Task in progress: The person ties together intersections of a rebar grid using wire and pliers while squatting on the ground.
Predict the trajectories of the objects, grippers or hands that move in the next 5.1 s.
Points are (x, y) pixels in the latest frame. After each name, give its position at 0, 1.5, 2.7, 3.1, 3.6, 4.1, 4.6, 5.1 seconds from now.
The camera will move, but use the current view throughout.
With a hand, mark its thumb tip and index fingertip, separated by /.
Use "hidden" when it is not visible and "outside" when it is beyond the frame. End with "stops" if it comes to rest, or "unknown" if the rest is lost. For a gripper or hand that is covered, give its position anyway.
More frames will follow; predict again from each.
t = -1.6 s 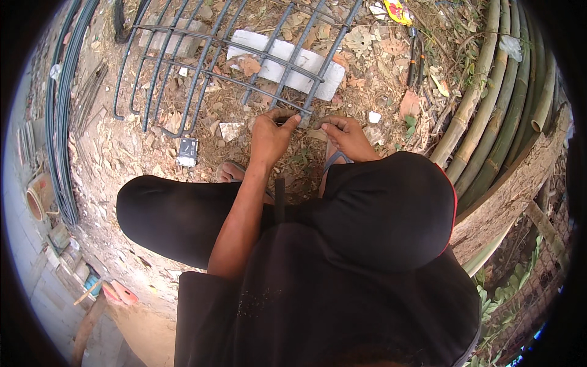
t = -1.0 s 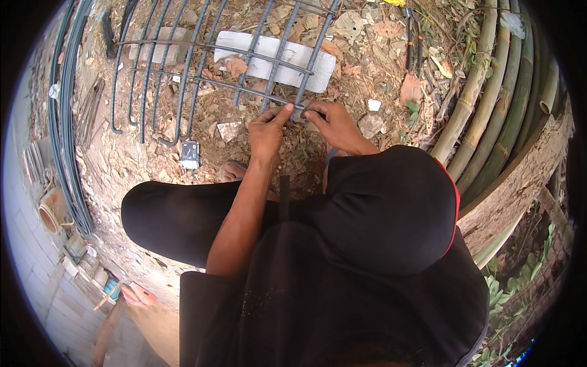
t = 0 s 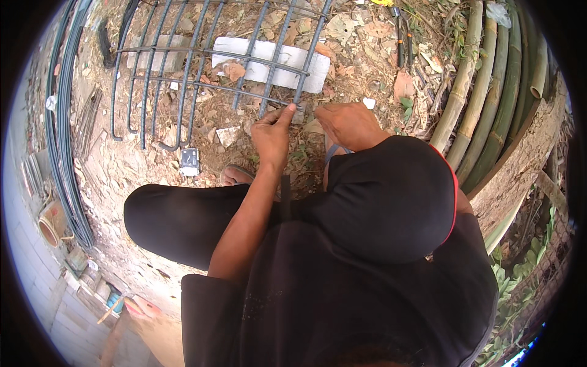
thin tie wire: (305, 109) (282, 90) (287, 89) (289, 88) (325, 93) (337, 102) (305, 86) (295, 88)
left hand: (291, 107)/(290, 113) (304, 101)/(300, 108) stops
right hand: (326, 120)/(325, 115) (261, 73)/(260, 70) (280, 74)/(274, 72) (285, 73)/(278, 69) (350, 98)/(344, 93) (372, 104)/(367, 100) (307, 71)/(306, 69) (293, 72)/(294, 70)

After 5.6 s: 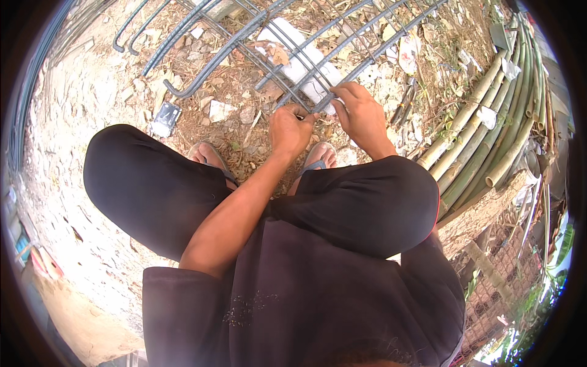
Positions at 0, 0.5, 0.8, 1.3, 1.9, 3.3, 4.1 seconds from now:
thin tie wire: (323, 107) (312, 113) (313, 115) (314, 126) (312, 115) (318, 122) (314, 127)
right hand: (331, 107)/(333, 99) (321, 110)/(316, 116) (324, 106)/(316, 113) (338, 158)/(339, 152) (318, 124)/(317, 116) (324, 131)/(322, 131) (320, 132)/(321, 145)

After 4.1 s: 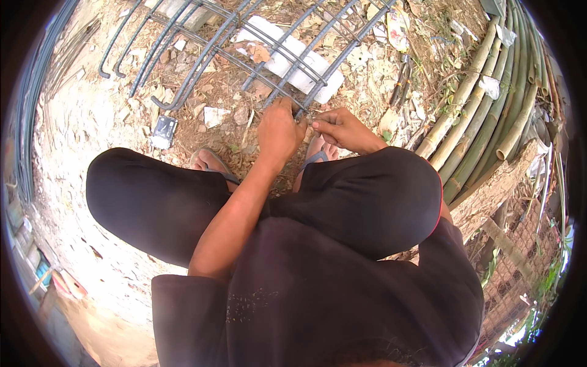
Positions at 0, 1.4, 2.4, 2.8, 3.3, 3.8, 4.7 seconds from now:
long-handled tying pliers: (402, 80) (400, 79) (386, 107) (432, 89) (341, 112) (342, 114) (331, 127)
thin tie wire: (307, 120) (303, 110) (304, 111) (304, 109) (311, 109) (313, 110) (308, 110)
right hand: (313, 124)/(317, 137) (395, 86)/(411, 88) (388, 114)/(383, 114) (430, 93)/(418, 95) (368, 126)/(370, 125) (363, 122)/(366, 115) (335, 144)/(340, 132)

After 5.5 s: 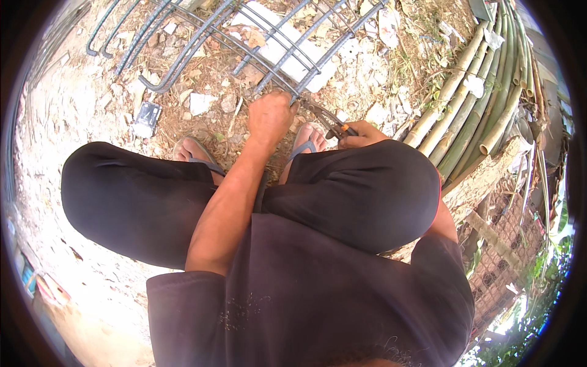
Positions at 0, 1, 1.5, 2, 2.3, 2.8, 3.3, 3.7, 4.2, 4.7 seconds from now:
long-handled tying pliers: (325, 117) (329, 101) (320, 115) (324, 115) (328, 115) (331, 116) (329, 116) (340, 104) (339, 116) (342, 112)
thin tie wire: (296, 96) (295, 96) (297, 98) (296, 96) (299, 94) (301, 95) (300, 95) (304, 96) (310, 99) (309, 101)
left hand: (299, 105)/(285, 103) (299, 103)/(282, 107) (300, 103)/(284, 105) (296, 103)/(284, 104) (298, 102)/(288, 104) (290, 103)/(288, 106) (289, 102)/(287, 106) (300, 103)/(289, 105) (298, 104)/(294, 109) (295, 107)/(297, 111)
right hand: (342, 143)/(340, 137) (351, 115)/(341, 104) (328, 132)/(326, 114) (337, 138)/(340, 123) (340, 132)/(342, 138) (340, 129)/(341, 130) (340, 136)/(342, 124) (364, 118)/(358, 93) (345, 140)/(355, 146) (359, 122)/(363, 107)

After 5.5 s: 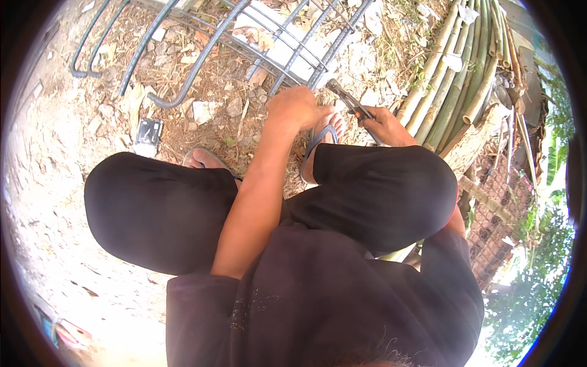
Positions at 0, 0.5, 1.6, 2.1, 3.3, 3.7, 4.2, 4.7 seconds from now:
long-handled tying pliers: (351, 103) (344, 107) (365, 90) stops
thin tie wire: (316, 99) (330, 106) (341, 84) (328, 89) (305, 72) (310, 72) (309, 54) (320, 49)
left hand: (333, 108)/(306, 114) (334, 92)/(334, 105) (340, 73)/(332, 83) (332, 71)/(334, 84) (297, 64)/(291, 69) (305, 67)/(297, 68) (312, 74)/(314, 66) (311, 72)/(312, 64)
right hand: (363, 122)/(359, 119) (359, 116)/(353, 95) (347, 97)/(344, 90) (339, 105)/(329, 101) (316, 83)/(314, 81) (321, 85)/(319, 84) (305, 54)/(303, 47) (330, 32)/(331, 25)

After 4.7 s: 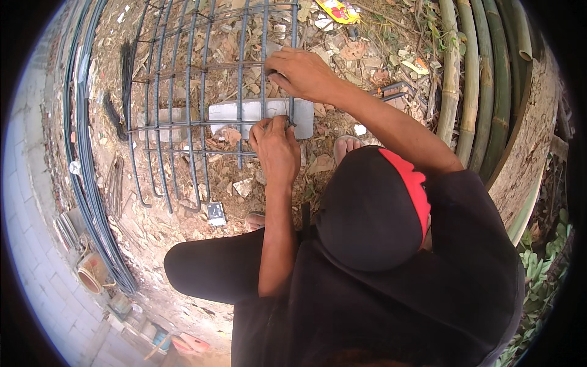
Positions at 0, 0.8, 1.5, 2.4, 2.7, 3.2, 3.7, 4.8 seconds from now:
thin tie wire: (283, 103) (291, 110) (293, 116) (294, 128) (290, 126) (297, 119) (283, 121) (277, 134)
left hand: (289, 129)/(286, 121) (288, 129)/(284, 119) (286, 128)/(283, 123) (284, 129)/(277, 126) (295, 133)/(286, 139) (291, 108)/(283, 118) (237, 114)/(222, 122) (229, 160)/(212, 148)
right hand: (280, 80)/(277, 71) (296, 98)/(293, 88) (309, 113)/(309, 105) (307, 137)/(305, 128) (292, 126)/(297, 117) (297, 129)/(300, 127) (307, 119)/(317, 124) (313, 124)/(309, 116)

